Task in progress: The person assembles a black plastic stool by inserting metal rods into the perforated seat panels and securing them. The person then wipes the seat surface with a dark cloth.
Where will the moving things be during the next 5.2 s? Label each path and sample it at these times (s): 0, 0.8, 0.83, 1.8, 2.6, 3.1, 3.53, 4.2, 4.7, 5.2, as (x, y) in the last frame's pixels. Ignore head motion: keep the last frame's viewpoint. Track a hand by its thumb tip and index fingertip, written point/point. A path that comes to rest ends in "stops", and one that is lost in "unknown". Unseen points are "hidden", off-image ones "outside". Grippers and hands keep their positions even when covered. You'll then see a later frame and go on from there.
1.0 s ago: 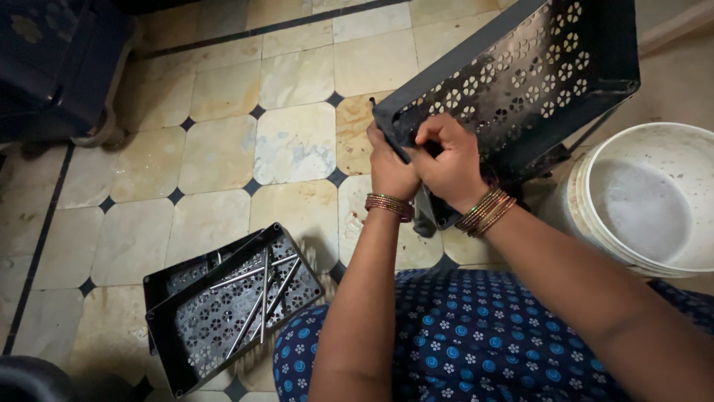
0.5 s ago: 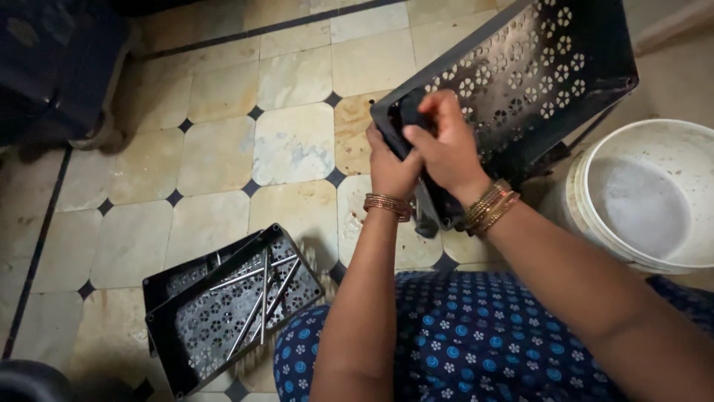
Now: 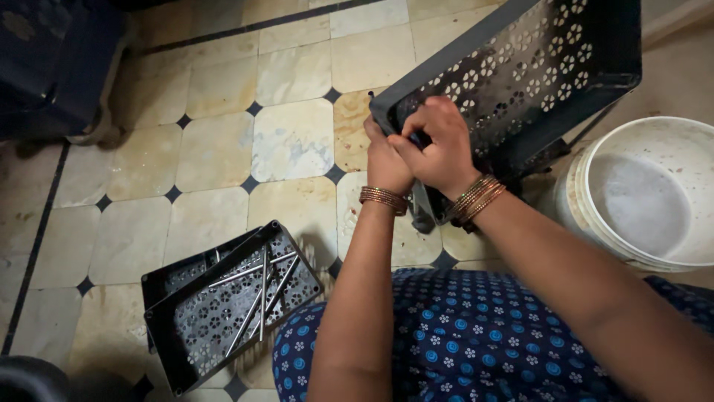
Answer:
black perforated plastic tray panel: (513, 87) (514, 86) (515, 88) (506, 97) (513, 106) (510, 104) (509, 106) (509, 103) (512, 108) (508, 108)
dark cloth with pink patches: (422, 136) (412, 117) (412, 118) (461, 195) (459, 205) (464, 173) (461, 192) (467, 196) (468, 208) (466, 207)
left hand: (415, 134)/(378, 111) (417, 138)/(378, 113) (418, 138)/(378, 113) (412, 157)/(383, 112) (416, 148)/(377, 111) (405, 140)/(373, 110) (403, 152)/(377, 110) (399, 153)/(380, 117) (396, 162)/(378, 114) (395, 155)/(373, 114)
right hand: (393, 139)/(410, 132) (406, 147)/(401, 145) (406, 148)/(401, 146) (446, 129)/(470, 87) (431, 170)/(413, 156) (454, 134)/(447, 117) (435, 133)/(432, 96) (421, 145)/(414, 148) (413, 156)/(400, 151) (410, 135)/(400, 120)

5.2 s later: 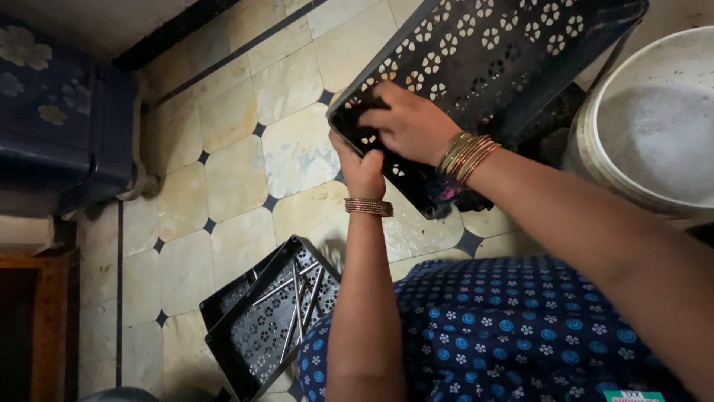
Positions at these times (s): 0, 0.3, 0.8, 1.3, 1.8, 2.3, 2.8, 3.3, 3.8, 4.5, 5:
dark cloth with pink patches: (452, 190) (453, 194) (455, 195) (444, 188) (447, 161) (451, 154) (462, 126) stops
left hand: (374, 150)/(344, 114) (375, 155)/(343, 113) (380, 150)/(345, 112) (379, 134)/(363, 116) (379, 142)/(346, 112) (376, 148)/(343, 113) (373, 151)/(339, 119) stops
right hand: (377, 129)/(363, 117) (377, 132)/(368, 119) (362, 132)/(351, 122) (371, 150)/(361, 147) (417, 123)/(421, 88) (447, 125)/(443, 87) (377, 144)/(358, 139) (372, 147)/(338, 122) (379, 150)/(349, 136) (377, 119)/(371, 128) (372, 140)/(354, 135)

